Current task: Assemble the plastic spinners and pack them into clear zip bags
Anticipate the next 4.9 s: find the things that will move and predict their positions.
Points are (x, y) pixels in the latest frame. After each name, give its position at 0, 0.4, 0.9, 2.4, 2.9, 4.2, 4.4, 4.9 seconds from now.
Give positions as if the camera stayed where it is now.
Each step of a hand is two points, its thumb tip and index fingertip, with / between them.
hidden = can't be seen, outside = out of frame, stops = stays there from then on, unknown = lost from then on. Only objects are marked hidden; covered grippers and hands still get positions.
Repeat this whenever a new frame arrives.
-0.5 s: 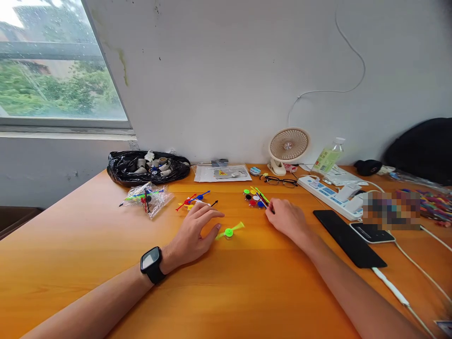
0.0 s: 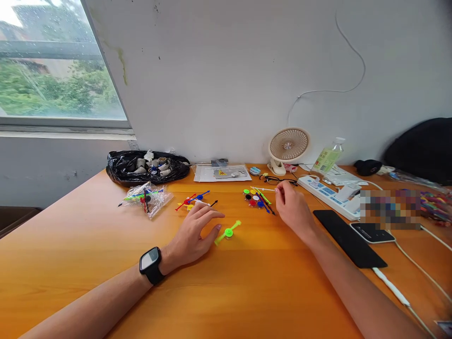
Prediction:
green plastic spinner: (228, 233) (228, 233) (229, 233) (211, 207) (210, 208) (210, 209) (214, 209) (239, 233)
white plastic spinner: (199, 202) (199, 202) (199, 202) (199, 202) (199, 202) hidden hidden (226, 236)
blue plastic spinner: (199, 197) (199, 197) (199, 197) (199, 197) (199, 197) (200, 196) (203, 197) (230, 219)
yellow plastic spinner: (189, 207) (189, 207) (189, 207) (189, 207) (189, 207) hidden hidden (219, 241)
black plastic spinner: (208, 206) (208, 206) (208, 206) (208, 206) (208, 206) (203, 208) (205, 209) (231, 233)
white plastic arrow stick: (265, 189) (253, 187) (264, 196) (267, 188) hidden hidden hidden (273, 204)
left hand: (219, 225)/(226, 219) (221, 227)/(228, 220) (228, 243)/(237, 226) (216, 226)/(222, 209) (225, 244)/(236, 228) (210, 216)/(211, 198) (210, 215)/(214, 201) (230, 245)/(240, 226)
right hand: (278, 190)/(276, 192) (267, 193)/(263, 192) (271, 190)/(263, 187) (269, 194)/(262, 190) (268, 197)/(264, 195) (270, 202)/(267, 203) (266, 199)/(265, 200) (228, 188)/(222, 187)

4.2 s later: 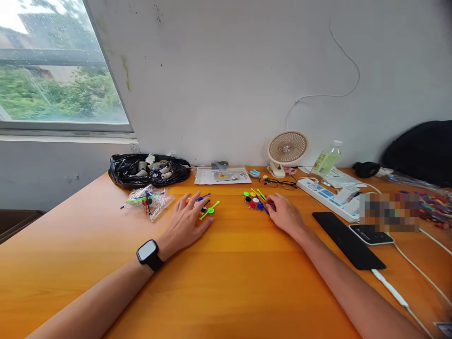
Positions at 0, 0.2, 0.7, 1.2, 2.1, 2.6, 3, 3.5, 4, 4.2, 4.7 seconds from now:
green plastic spinner: (210, 211) (214, 212) (240, 235) stops
white plastic spinner: hidden hidden (226, 238) (224, 236) (223, 227) stops
blue plastic spinner: (201, 199) (203, 199) (231, 221) stops
yellow plastic spinner: hidden hidden (220, 243) (216, 241) (214, 228) stops
black plastic spinner: (203, 210) (206, 212) (231, 235) stops
clear zip bag: hidden hidden hidden (223, 175) (223, 174) (226, 178) (223, 179) (219, 190) (223, 201) (218, 188) (226, 188)
left hand: (211, 218)/(211, 200) (211, 217)/(214, 204) (230, 247)/(240, 228) (229, 253)/(239, 228) (221, 232)/(236, 216) (222, 152)/(214, 157) (208, 156)/(193, 173) (218, 176)/(218, 167) (229, 194)/(233, 196) (219, 166)/(220, 170) (214, 148)/(211, 154)
right hand: (269, 204)/(267, 205) (265, 202)/(264, 203) (228, 190)/(222, 190) (210, 185)/(208, 183) (209, 174)/(203, 165) (234, 163)/(232, 156) (239, 177)/(232, 164) (233, 179)/(225, 166) (225, 170)/(216, 163) (235, 150)/(218, 157) (240, 167)/(202, 166)

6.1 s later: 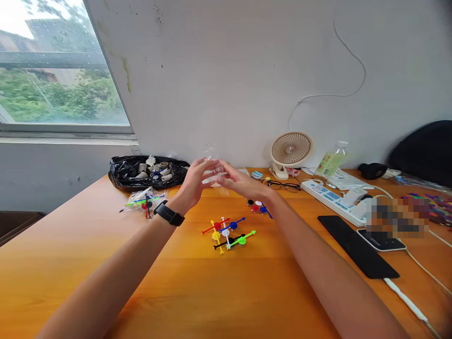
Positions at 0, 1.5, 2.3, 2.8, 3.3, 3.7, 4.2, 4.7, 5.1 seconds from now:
red plastic spinner: (218, 226) (218, 226) (218, 226) (218, 226) (215, 227) (218, 206) (225, 171) (197, 202) (199, 205)
clear zip bag: (214, 169) (201, 165) (204, 168) (203, 180) (200, 187) (196, 189) (203, 190) (201, 193) (204, 196)
left hand: (217, 160)/(211, 160) (206, 153)/(202, 156) (207, 156)/(205, 158) (211, 173)/(205, 162) (211, 182)/(208, 167) (207, 186)/(206, 168) (216, 193)/(219, 172) (213, 194)/(222, 178) (215, 200)/(223, 182)
right hand: (215, 178)/(212, 161) (295, 161)/(294, 164) (297, 160)/(302, 159) (239, 184)/(238, 185) (220, 230)/(219, 225) (223, 209)/(218, 210) (224, 170)/(228, 166) (221, 190)/(221, 184) (221, 191)/(219, 186)

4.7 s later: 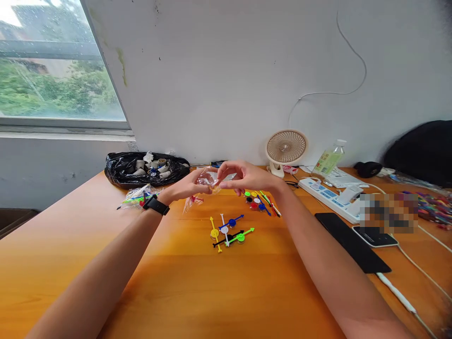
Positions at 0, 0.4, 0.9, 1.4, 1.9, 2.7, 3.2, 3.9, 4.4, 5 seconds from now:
red plastic spinner: (197, 199) (199, 202) (194, 209) (187, 209) (188, 208) (201, 200) (221, 199) hidden hidden hidden
white plastic spinner: (225, 230) (225, 230) (225, 230) (225, 230) (219, 220) (213, 180) (215, 189) (219, 188) (219, 192) (220, 183)
clear zip bag: (201, 189) (203, 192) (200, 199) (197, 203) (197, 202) (204, 191) (219, 192) (220, 185) (223, 188) (221, 177)
left hand: (213, 190)/(222, 174) (215, 196)/(223, 179) (210, 206)/(223, 190) (202, 208)/(217, 187) (202, 205)/(217, 187) (213, 196)/(226, 174) (219, 190)/(227, 168) (225, 201)/(225, 193) (222, 201)/(221, 197) (220, 193)/(219, 186)
right hand: (221, 186)/(221, 181) (222, 188)/(219, 182) (219, 197)/(213, 183) (231, 216)/(232, 213) (223, 210)/(223, 209) (223, 178)/(219, 171) (230, 171)/(224, 169) (225, 164)/(227, 170) (230, 178)/(233, 181) (234, 164)/(230, 160)

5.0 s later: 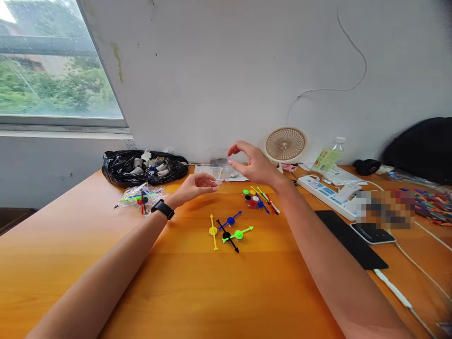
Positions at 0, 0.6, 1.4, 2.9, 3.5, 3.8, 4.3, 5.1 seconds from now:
white plastic spinner: (218, 181) (222, 189) (230, 195) (221, 191) (222, 193) (223, 191) (223, 193) (217, 196)
blue plastic spinner: (230, 220) (232, 219) (234, 155) (214, 192) (217, 193) (216, 191) (217, 193) (209, 197)
clear zip bag: (219, 175) (221, 180) (226, 186) (220, 187) (220, 184) (221, 184) (220, 184) (213, 185)
left hand: (218, 191)/(218, 184) (221, 201)/(220, 187) (226, 201)/(224, 188) (228, 202)/(227, 186) (227, 201)/(227, 192) (230, 202)/(227, 199) (229, 201)/(227, 198) (215, 164)/(214, 160)
right hand: (231, 162)/(228, 158) (230, 226)/(227, 221) (234, 147)/(236, 146) (223, 170)/(219, 173) (225, 176)/(223, 179) (225, 173)/(223, 176) (224, 167)/(221, 170) (227, 164)/(222, 163)

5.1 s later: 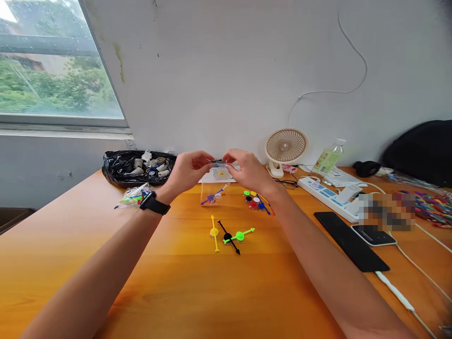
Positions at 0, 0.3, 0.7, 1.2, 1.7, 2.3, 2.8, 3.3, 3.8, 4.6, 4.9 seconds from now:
red plastic spinner: (212, 200) (212, 200) (212, 200) (212, 200) (214, 202) (212, 202) (213, 199) (206, 189) (210, 189) (199, 187) (201, 204)
white plastic spinner: (218, 197) (218, 195) (219, 192) (219, 197) (220, 200) (218, 198) (221, 195) (216, 183) (221, 185) (212, 185) (213, 201)
blue plastic spinner: (210, 198) (212, 196) (213, 194) (212, 199) (213, 202) (211, 202) (215, 197) (209, 187) (212, 186) (201, 185) (201, 202)
yellow plastic spinner: (214, 232) (214, 232) (208, 228) (222, 159) (226, 165) (214, 194) (216, 188) (211, 180) (213, 178) (204, 179) (205, 195)
clear zip bag: (215, 186) (213, 183) (214, 184) (216, 189) (217, 191) (214, 190) (216, 189) (211, 181) (213, 181) (204, 180) (204, 194)
left hand: (216, 165)/(215, 161) (210, 166)/(213, 166) (206, 168)/(213, 166) (214, 171)/(216, 173) (211, 172)/(216, 170) (210, 171)/(216, 169) (210, 183)/(207, 182) (206, 177)/(198, 178) (208, 170)/(200, 171) (201, 173)/(195, 174) (205, 179)/(197, 179)
right hand: (228, 165)/(223, 163) (216, 212)/(207, 220) (212, 233)/(204, 230) (216, 171)/(224, 159) (218, 172)/(228, 170) (222, 185)/(227, 181) (227, 172)/(225, 175) (225, 169)/(221, 171) (225, 163)/(224, 165) (223, 170)/(222, 172) (226, 165)/(229, 160)

